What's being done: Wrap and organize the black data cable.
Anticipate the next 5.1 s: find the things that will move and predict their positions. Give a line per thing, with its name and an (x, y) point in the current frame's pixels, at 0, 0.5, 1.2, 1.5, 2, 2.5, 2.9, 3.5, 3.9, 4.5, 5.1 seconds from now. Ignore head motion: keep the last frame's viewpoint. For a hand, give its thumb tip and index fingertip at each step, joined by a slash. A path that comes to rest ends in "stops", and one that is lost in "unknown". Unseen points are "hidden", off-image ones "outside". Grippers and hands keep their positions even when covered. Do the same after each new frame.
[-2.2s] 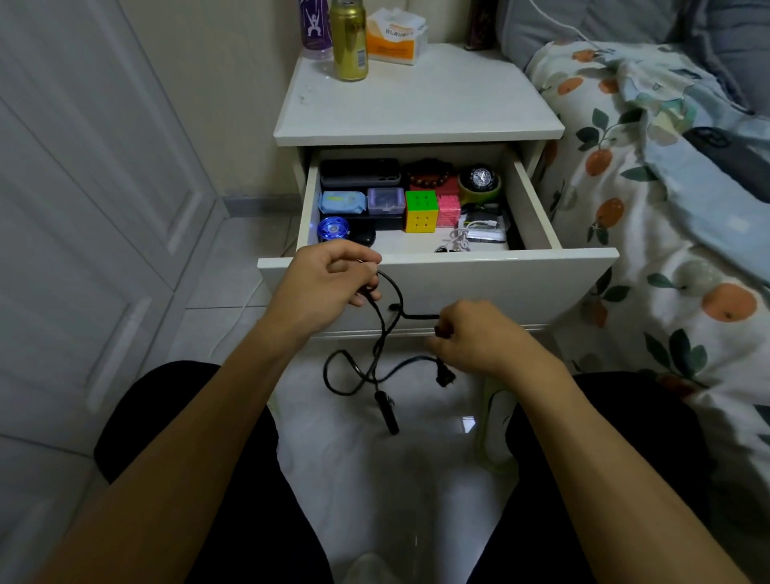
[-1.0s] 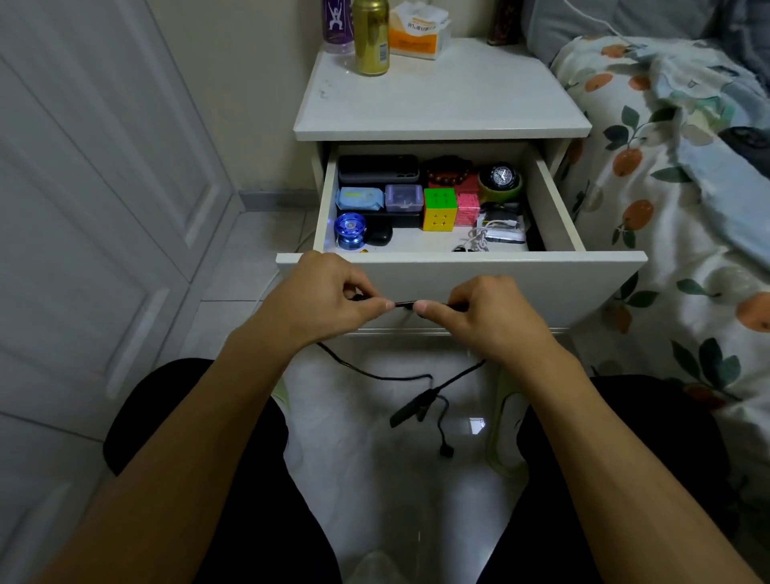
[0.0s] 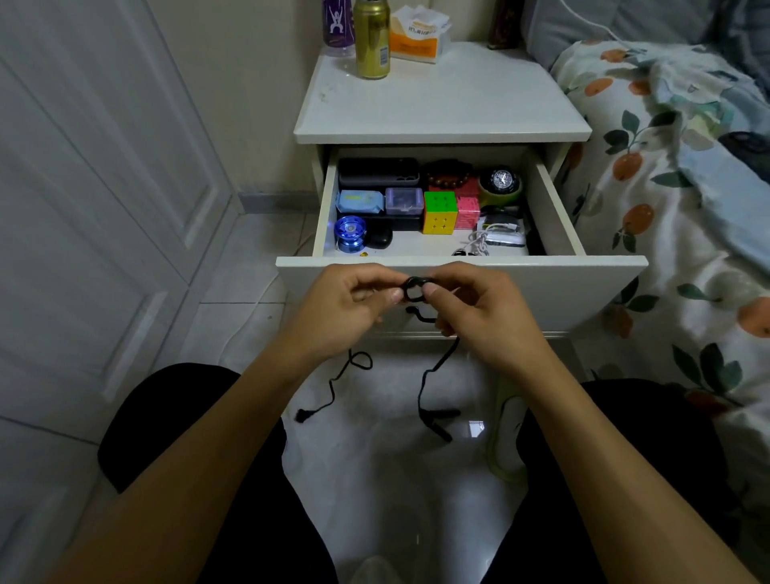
black hair straightener with cable: (416, 291) (434, 289) (437, 292) (445, 299) (441, 309) (440, 311) (439, 315) (437, 317) (430, 321) (428, 335) (389, 347)
left hand: (399, 290)/(412, 280) (413, 273)/(424, 281) (409, 264)/(415, 276) (414, 266)/(421, 277) (419, 259)/(428, 270) (428, 256)/(432, 270) (425, 257)/(433, 272) (420, 261)/(426, 275) (411, 258)/(417, 272) (417, 271)/(424, 285) (376, 264)/(372, 288)
right hand: (426, 286)/(416, 284) (445, 272)/(445, 273) (443, 286)/(438, 262) (478, 254)/(468, 259) (477, 255)/(475, 253) (493, 249)/(487, 248) (484, 255)/(480, 252) (497, 252)/(495, 247) (488, 256)/(484, 254) (432, 289)/(438, 273) (505, 251)/(505, 275)

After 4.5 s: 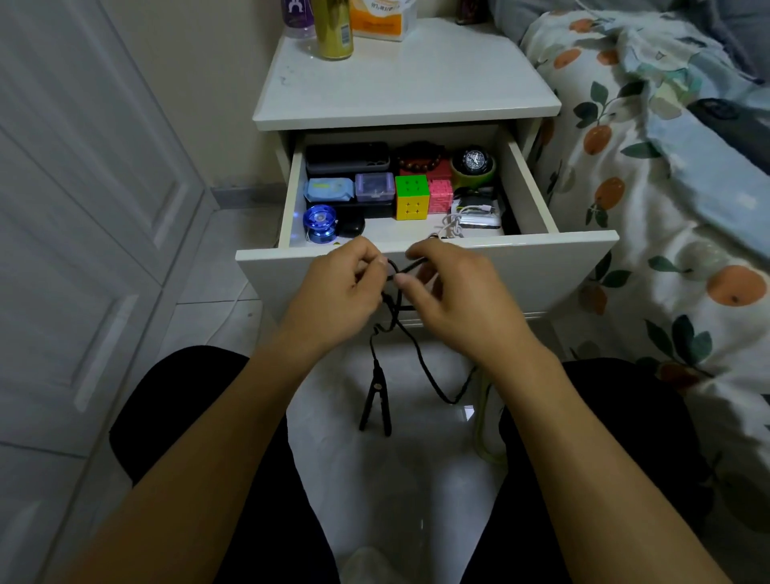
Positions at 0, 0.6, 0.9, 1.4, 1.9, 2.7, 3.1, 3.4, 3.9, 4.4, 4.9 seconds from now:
black hair straightener with cable: (395, 323) (356, 338) (352, 337) (343, 349) (340, 394) (344, 296) (354, 306) (400, 379) (409, 341) (373, 298) (404, 275)
left hand: (381, 257)/(387, 271) (340, 252)/(339, 277) (344, 243)/(346, 266) (360, 259)/(371, 273) (334, 273)/(337, 292) (311, 283)/(315, 303) (334, 299)/(340, 309) (354, 308)/(362, 317) (355, 330)/(355, 343) (371, 321)/(348, 310) (398, 299)/(375, 304)
right hand: (395, 275)/(403, 258) (467, 231)/(469, 256) (482, 227)/(478, 257) (387, 305)/(380, 302) (341, 329)/(347, 350) (360, 305)/(371, 332) (360, 314)/(373, 333) (375, 320)/(389, 337) (416, 312)/(419, 321) (415, 294)/(397, 271) (421, 249)/(427, 250)

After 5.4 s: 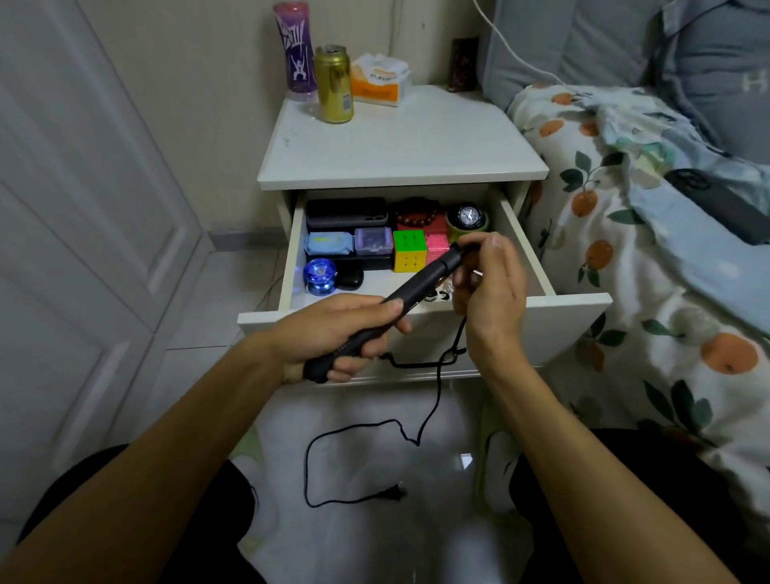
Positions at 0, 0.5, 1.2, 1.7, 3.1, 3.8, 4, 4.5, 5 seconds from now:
black hair straightener with cable: (395, 306) (372, 288) (399, 370) (409, 335) (401, 329) (400, 376) (403, 364) (385, 343) (392, 366)
left hand: (400, 305)/(408, 332) (387, 288)/(391, 318) (390, 385)/(401, 355) (405, 369)/(414, 336) (395, 356)/(392, 321) (386, 374)/(397, 348) (391, 383)/(400, 361) (371, 359)/(375, 334) (375, 374)/(383, 353)
right hand: (487, 239)/(455, 244) (438, 285)/(426, 292) (443, 336)/(439, 338) (448, 325)/(439, 330) (432, 325)/(426, 346) (418, 367)/(438, 366) (425, 334)/(431, 358) (397, 383)/(412, 395) (423, 319)/(421, 326)

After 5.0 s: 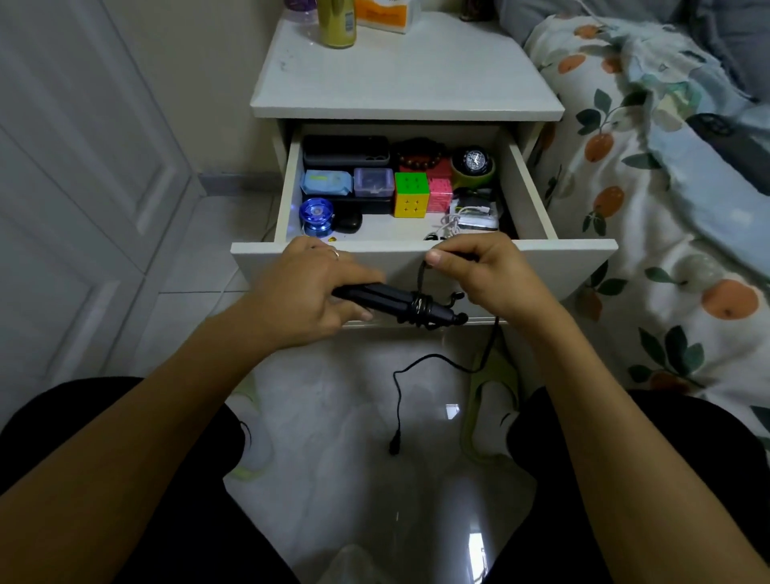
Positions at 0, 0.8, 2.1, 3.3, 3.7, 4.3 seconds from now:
black hair straightener with cable: (391, 301) (370, 289) (394, 324) (398, 329) (378, 257) (391, 304)
left hand: (374, 308)/(383, 289) (354, 296)/(357, 269) (378, 330)/(391, 306) (379, 345)/(380, 311) (375, 293)/(354, 265) (375, 317)/(366, 287)
right hand: (425, 255)/(423, 262) (387, 305)/(402, 311) (405, 282)/(414, 292) (394, 288)/(401, 289) (378, 288)/(377, 316) (381, 257)/(385, 259)

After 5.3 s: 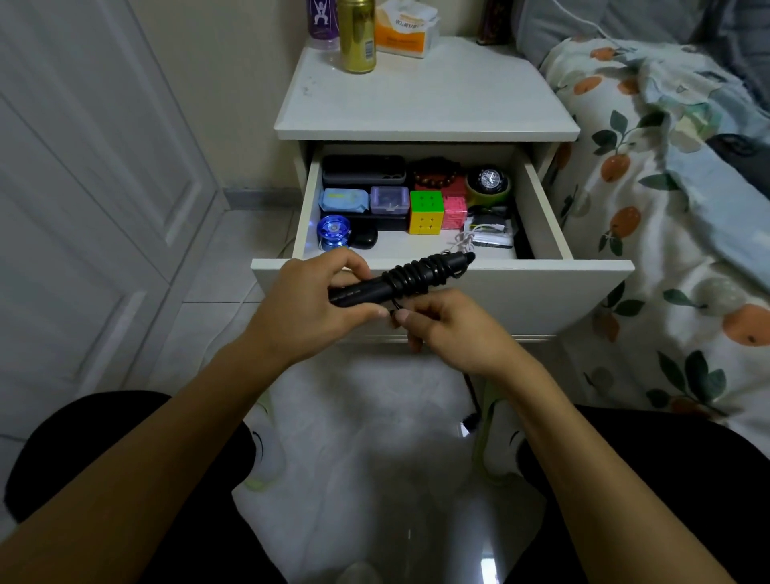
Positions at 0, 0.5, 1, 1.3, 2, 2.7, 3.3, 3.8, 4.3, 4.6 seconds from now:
black hair straightener with cable: (399, 281) (389, 317) (416, 316) (395, 289) (416, 342) (411, 323) (392, 264) (418, 226) (454, 209) (463, 207)
left hand: (387, 314)/(371, 279) (385, 329)/(384, 298) (391, 343)/(382, 306) (382, 311)/(376, 285) (373, 347)/(371, 335) (367, 335)/(362, 318) (365, 282)/(369, 261) (391, 256)/(392, 236) (429, 226)/(434, 211) (427, 219)/(427, 206)
right hand: (398, 314)/(404, 341) (395, 322)/(412, 321) (403, 324)/(397, 335) (372, 343)/(383, 369) (397, 276)/(400, 296) (385, 302)/(385, 299) (411, 290)/(423, 276) (458, 235)/(474, 234) (484, 199)/(482, 210) (493, 201)/(492, 209)

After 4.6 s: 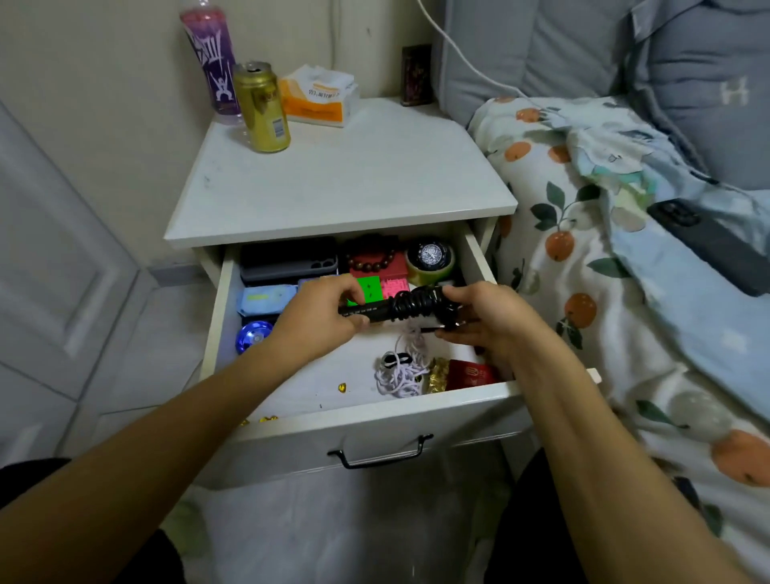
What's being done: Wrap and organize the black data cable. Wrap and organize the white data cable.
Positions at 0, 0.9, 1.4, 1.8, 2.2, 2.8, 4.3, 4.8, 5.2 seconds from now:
black hair straightener with cable: (403, 305) (409, 315) (396, 316) stops
tangled white cable: (402, 371) (396, 381) (375, 387) (375, 387) (375, 387) (375, 387) (358, 378) (374, 345) (393, 342)
left hand: (364, 320)/(361, 307) (372, 389)/(394, 384) (352, 330)/(349, 316) (343, 330)/(339, 320) (346, 328)/(342, 313) (402, 360)/(407, 353) (349, 376)/(363, 355) (352, 326)/(356, 318) (358, 317)/(367, 317)
right hand: (437, 295)/(437, 302) (450, 298)/(453, 303) (432, 305)/(430, 307) (444, 318)/(446, 310) (451, 321)/(441, 299) (486, 346)/(466, 343) (396, 362)/(386, 356) (397, 364)/(392, 328) (423, 345)/(418, 320)

